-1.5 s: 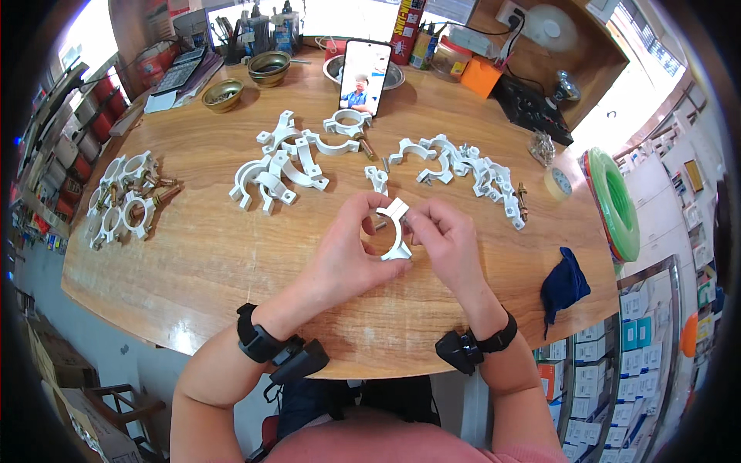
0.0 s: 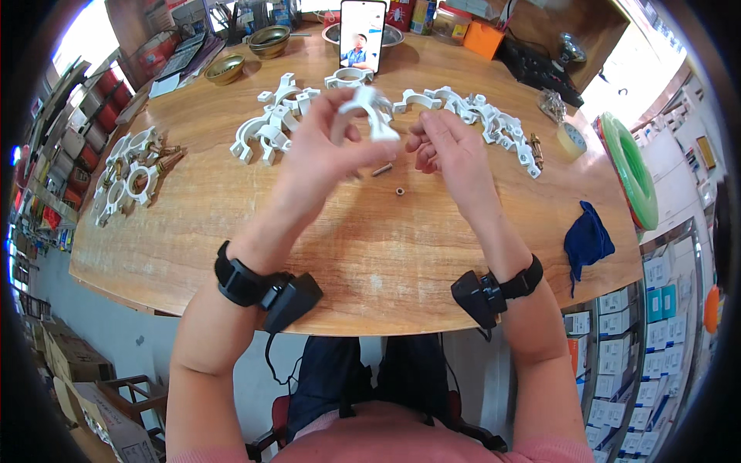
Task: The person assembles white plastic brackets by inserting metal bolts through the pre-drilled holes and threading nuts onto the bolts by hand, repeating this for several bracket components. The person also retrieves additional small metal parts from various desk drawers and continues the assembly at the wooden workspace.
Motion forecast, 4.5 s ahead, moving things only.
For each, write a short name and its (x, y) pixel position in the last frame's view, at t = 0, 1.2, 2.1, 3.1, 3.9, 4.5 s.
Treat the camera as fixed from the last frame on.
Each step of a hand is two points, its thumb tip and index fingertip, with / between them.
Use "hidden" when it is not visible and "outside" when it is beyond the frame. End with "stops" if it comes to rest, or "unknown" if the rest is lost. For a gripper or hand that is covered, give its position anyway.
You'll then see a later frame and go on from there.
white plastic ring clamp: (366, 116) (336, 142) (358, 161) (373, 158) (368, 152) (367, 135)
brass expansion bolt: (537, 153) (537, 153) (472, 89) (420, 130) (458, 133) (379, 138)
left hand: (385, 149)/(362, 106) (330, 105)/(339, 112) (359, 114)/(378, 108) (364, 122)/(388, 114) (389, 138)/(401, 121) (372, 137)/(379, 115)
right hand: (422, 120)/(415, 138) (549, 154)/(554, 161) (493, 107)/(498, 82) (428, 148)/(431, 111) (430, 143)/(435, 114) (399, 159)/(401, 142)

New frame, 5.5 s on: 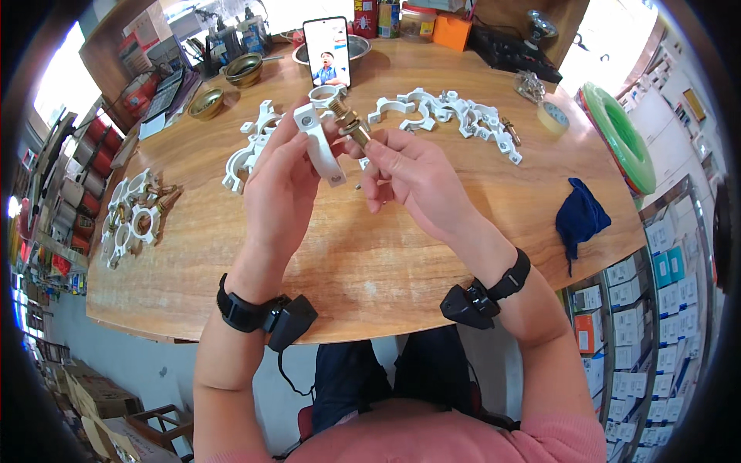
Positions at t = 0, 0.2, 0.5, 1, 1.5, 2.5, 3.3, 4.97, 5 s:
white plastic ring clamp: (320, 144) (327, 133) (350, 136) (351, 146) (370, 131) (300, 131) (293, 146) (287, 149) (287, 149)
brass expansion bolt: (352, 125) (332, 155) (387, 118) (397, 120) (425, 104) (375, 134) (363, 153) (353, 149) (353, 149)
left hand: (299, 134)/(309, 99) (318, 143)/(317, 103) (304, 127)/(304, 96) (287, 118)/(339, 120) (299, 123)/(353, 119) (325, 143)/(342, 132) (320, 163)/(329, 149) (313, 163)/(320, 167) (313, 163)/(320, 168)
right hand: (373, 143)/(355, 154) (356, 169)/(340, 172) (403, 131)/(376, 139) (418, 125)/(384, 136) (445, 113)/(415, 124) (392, 146)/(389, 125) (375, 163)/(373, 148) (378, 150)/(375, 140) (378, 151)/(375, 141)

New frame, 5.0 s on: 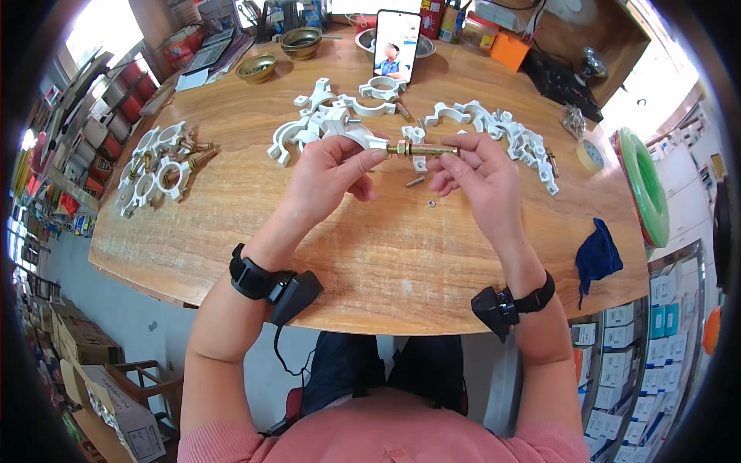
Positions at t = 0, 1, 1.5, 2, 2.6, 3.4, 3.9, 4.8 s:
white plastic ring clamp: (353, 132) (355, 137) (357, 143) (355, 142) (376, 114) (353, 136) (344, 143) (345, 147)
left hand: (380, 153)/(381, 158) (380, 154)/(379, 168) (382, 154)/(382, 171) (377, 156)/(377, 173) (382, 143)/(387, 126) (333, 114)/(363, 120) (356, 129)/(369, 133) (342, 124)/(364, 126)
right hand: (447, 157)/(443, 146) (442, 149)/(438, 153) (440, 161)/(439, 163) (435, 161)/(431, 155) (457, 139)/(437, 145) (457, 145)/(442, 139) (450, 156)/(443, 150) (442, 155)/(437, 151)

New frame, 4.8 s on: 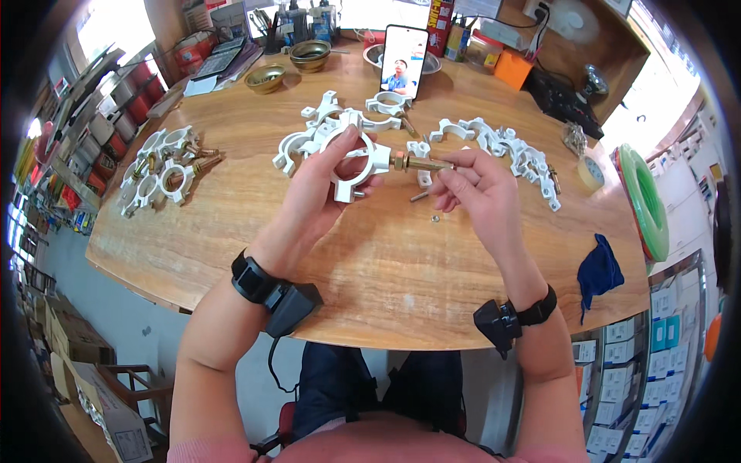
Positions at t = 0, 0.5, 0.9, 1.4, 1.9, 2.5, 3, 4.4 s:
left hand: (349, 133)/(371, 137) (350, 128)/(372, 134) (347, 127)/(369, 135) (347, 129)/(370, 135) (349, 130)/(368, 142) (334, 123)/(370, 132) (351, 130)/(384, 140) (341, 125)/(367, 138)
right hand: (448, 167)/(443, 164) (445, 167)/(440, 167) (443, 168)/(437, 166) (445, 161)/(441, 184) (441, 174)/(436, 171) (445, 170)/(441, 164) (450, 164)/(445, 178) (562, 276)/(542, 269)

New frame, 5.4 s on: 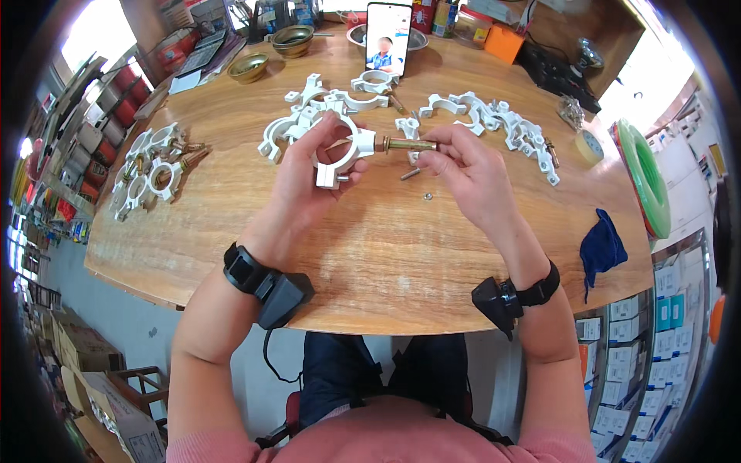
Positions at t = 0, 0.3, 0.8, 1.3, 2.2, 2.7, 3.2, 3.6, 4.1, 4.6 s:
white plastic ring clamp: (332, 144) (334, 140) (336, 145) (337, 148) (361, 110) (383, 73) (340, 98) (192, 108) (126, 157) (127, 167)
brass expansion bolt: (405, 145) (408, 140) (405, 152) (400, 165) (421, 143) (435, 126) (385, 164) (219, 149) (142, 173) hidden
left hand: (328, 116)/(355, 127) (329, 114)/(357, 125) (333, 116)/(360, 130) (334, 117)/(367, 132) (338, 119)/(359, 116) (342, 119)/(367, 114) (367, 135)/(389, 138) (208, 127)/(226, 128) (127, 156)/(133, 162) (128, 171)/(126, 187)
right hand: (426, 155)/(431, 142) (433, 146)/(430, 144) (427, 157)/(428, 161) (417, 174)/(424, 192) (440, 148)/(432, 176) (457, 130)/(435, 152) (402, 178)/(387, 187) (429, 155)/(414, 167) (426, 174)/(420, 178) (567, 95)/(549, 103)

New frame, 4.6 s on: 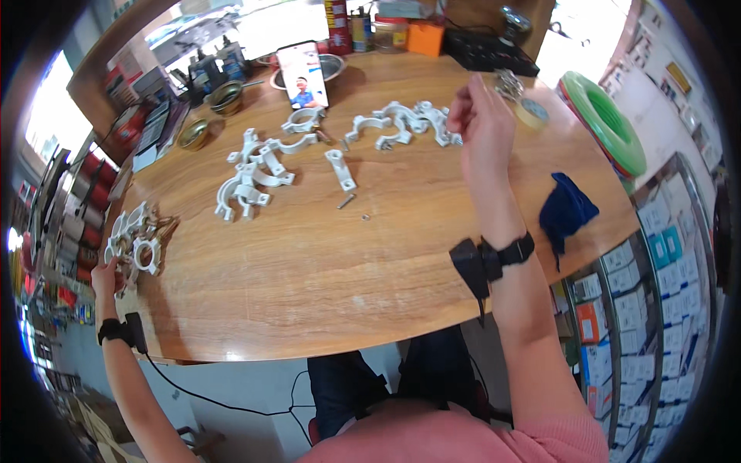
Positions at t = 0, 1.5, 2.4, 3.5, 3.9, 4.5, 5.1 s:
white plastic ring clamp: (112, 250) (109, 280) stops
white plastic half clamp: hidden (345, 199) (311, 180) (306, 200) (308, 203) (313, 195) (323, 196)
small silver screw: (346, 201) hidden hidden (312, 173) (315, 181) (322, 168) (335, 167)
left hand: (114, 255)/(116, 269) (312, 193)/(324, 178) (262, 177)/(270, 162) (303, 196)/(306, 165) (310, 200)/(309, 170) (316, 198)/(306, 161) (325, 202)/(315, 168)
right hand: (469, 79)/(453, 94) (395, 131)/(389, 139) (333, 205)/(324, 192) unknown

